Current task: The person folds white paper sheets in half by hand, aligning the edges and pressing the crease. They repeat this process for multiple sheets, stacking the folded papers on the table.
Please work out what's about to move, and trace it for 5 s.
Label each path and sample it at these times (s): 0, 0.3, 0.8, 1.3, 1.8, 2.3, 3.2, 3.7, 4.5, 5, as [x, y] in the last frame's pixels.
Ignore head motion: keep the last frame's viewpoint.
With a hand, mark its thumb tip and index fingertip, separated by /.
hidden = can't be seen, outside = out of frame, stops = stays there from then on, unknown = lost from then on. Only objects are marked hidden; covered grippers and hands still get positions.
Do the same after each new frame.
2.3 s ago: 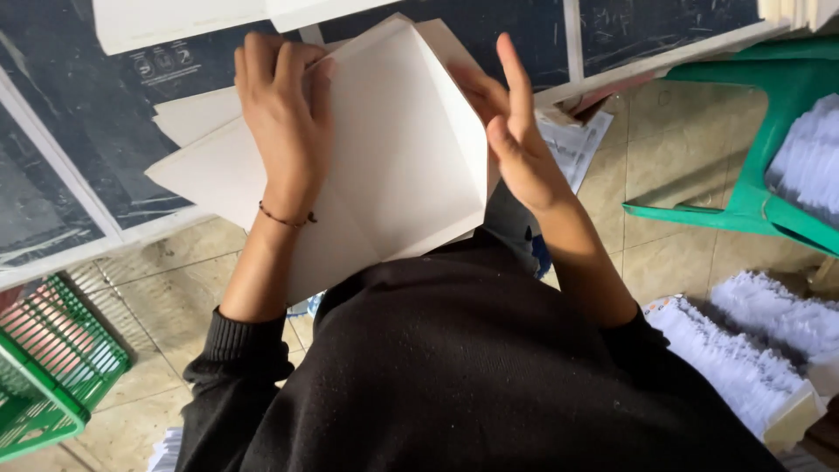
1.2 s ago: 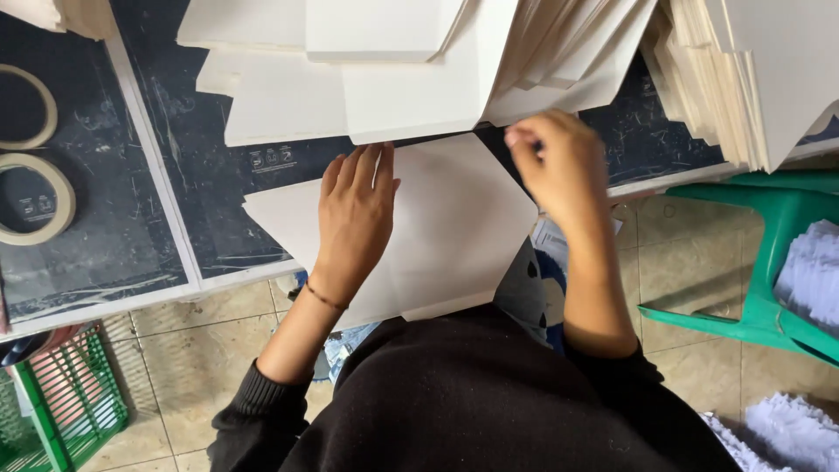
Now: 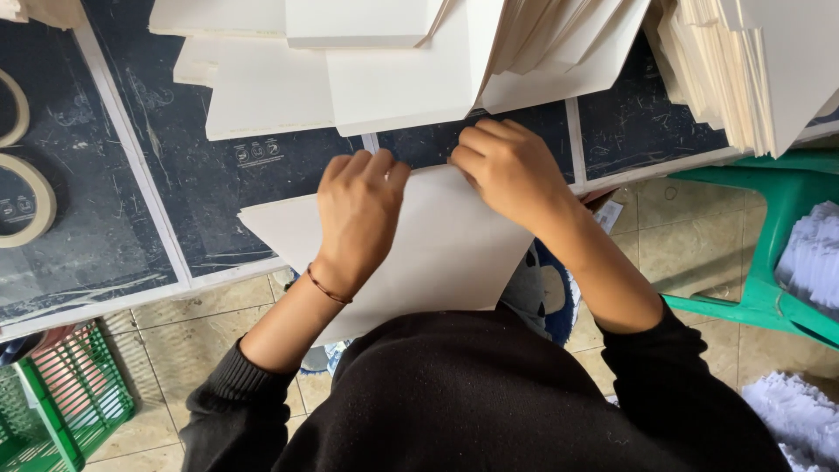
stack of creased paper blanks: [393, 66] [393, 66] [393, 66] [393, 66] [393, 66] [393, 66] [393, 66] [393, 66] outside outside
white paper sheets with tan-edged flaps: [413, 243] [411, 252] [404, 223] [397, 222] [398, 227] [393, 224] [384, 210] hidden hidden hidden
left hand: [393, 173]/[397, 177] [408, 196]/[408, 187] [363, 151]/[366, 153] [364, 152]/[368, 151] [369, 153]/[367, 152] [360, 156]/[367, 152] [302, 172]/[309, 170] unknown
right hand: [462, 160]/[462, 167] [455, 188]/[454, 192] [504, 191]/[525, 187] [423, 229]/[442, 175] [489, 200]/[520, 169] [466, 208]/[476, 191] [498, 230]/[491, 217] [524, 60]/outside [548, 7]/outside [566, 42]/[606, 2]

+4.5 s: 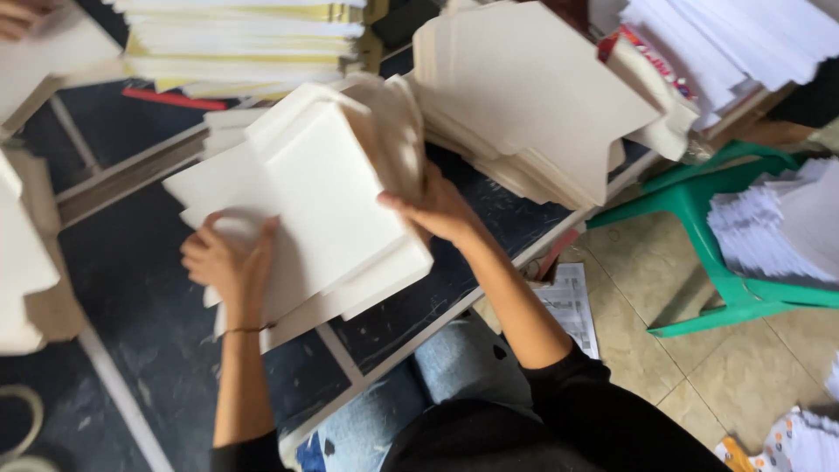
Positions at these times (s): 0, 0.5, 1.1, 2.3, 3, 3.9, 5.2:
stack of creased paper blanks: [315, 210] [329, 202] [309, 220] [325, 235] [311, 297] [330, 328] [311, 320]
left hand: [273, 225]/[210, 221] [258, 219]/[203, 230] [159, 314]/[125, 245] [250, 269]/[218, 239] [222, 392]/[177, 343] [278, 435]/[183, 377] [209, 454]/[120, 375]
right hand: [382, 199]/[416, 160] [415, 203]/[430, 171] [498, 216]/[510, 185] [474, 171]/[459, 166] [438, 167]/[417, 183] [470, 321]/[473, 246] [433, 285]/[449, 247]

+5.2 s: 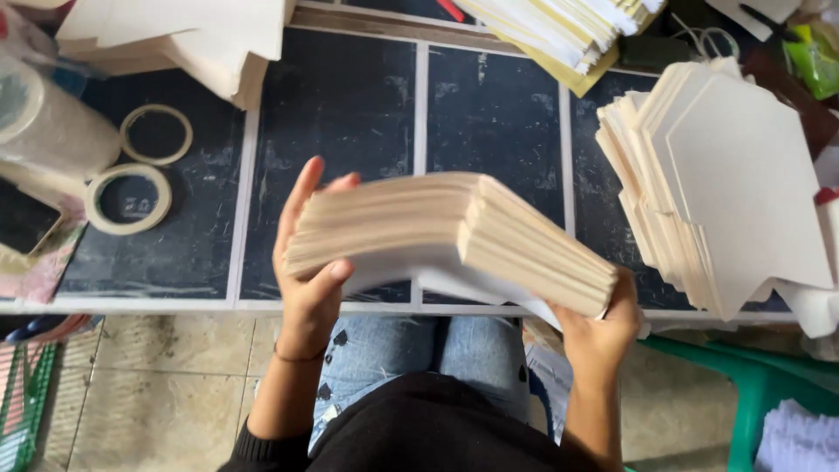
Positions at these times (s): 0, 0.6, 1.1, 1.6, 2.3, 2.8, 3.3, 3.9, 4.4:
stack of creased paper blanks: [452, 236] [463, 241] [475, 235] [385, 51] [237, 37] [230, 61] stops
tape rolls in plastic wrap: [46, 118] [46, 118] [46, 118] [46, 118] [46, 118] [59, 126] [5, 150] outside outside
black smartphone: [21, 216] [21, 216] [21, 216] [21, 216] [21, 216] [21, 216] [21, 216] outside outside
left hand: [350, 273]/[307, 167] [397, 278]/[392, 238] [399, 263]/[403, 205] [268, 141]/[268, 114] [174, 22]/[182, 33] [96, 94]/outside [13, 106]/outside [36, 231]/outside [116, 196]/[104, 149]
right hand: [543, 284]/[585, 264] [560, 298]/[606, 236] [569, 286]/[595, 257] unknown

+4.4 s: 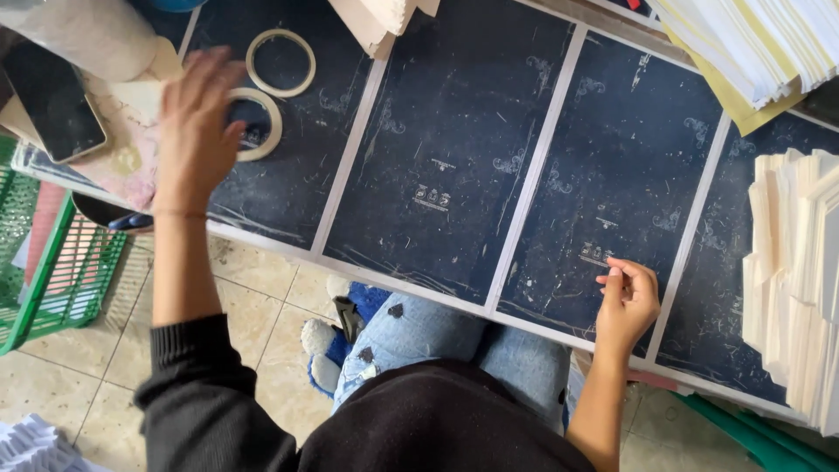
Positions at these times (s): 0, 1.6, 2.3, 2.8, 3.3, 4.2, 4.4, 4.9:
bunch of flat paper blanks: hidden outside [826, 323] [739, 302] [666, 244] [725, 247] [733, 255] [762, 308]
single white paper blank: hidden hidden hidden hidden [565, 274] [590, 287] [599, 295] [366, 111]
right hand: [618, 270]/[609, 263] [790, 322]/[813, 311] unknown

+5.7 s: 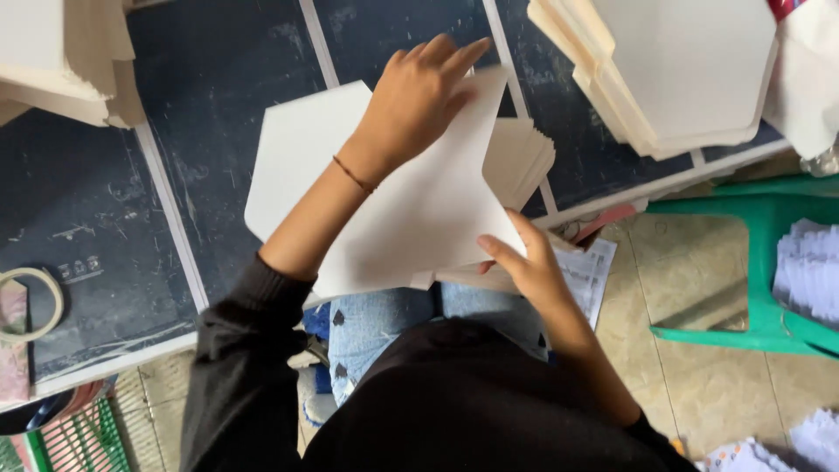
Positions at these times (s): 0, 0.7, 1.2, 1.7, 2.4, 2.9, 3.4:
single white paper blank: [387, 197] [405, 196] [411, 212] [424, 207] [425, 203] [425, 197] [372, 190]
bunch of flat paper blanks: [682, 66] [682, 66] [662, 71] [666, 70] [663, 57] [642, 70] [565, 117]
left hand: [462, 92]/[478, 49] [371, 154]/[334, 112] [326, 191]/[260, 166] [336, 228]/[295, 217] [348, 212]/[293, 206] [350, 209]/[299, 197] [311, 201]/[283, 185]
right hand: [481, 239]/[477, 211] [590, 190]/[620, 166] [732, 118]/[715, 143] [730, 121]/[728, 144] [734, 106]/[741, 129] unknown

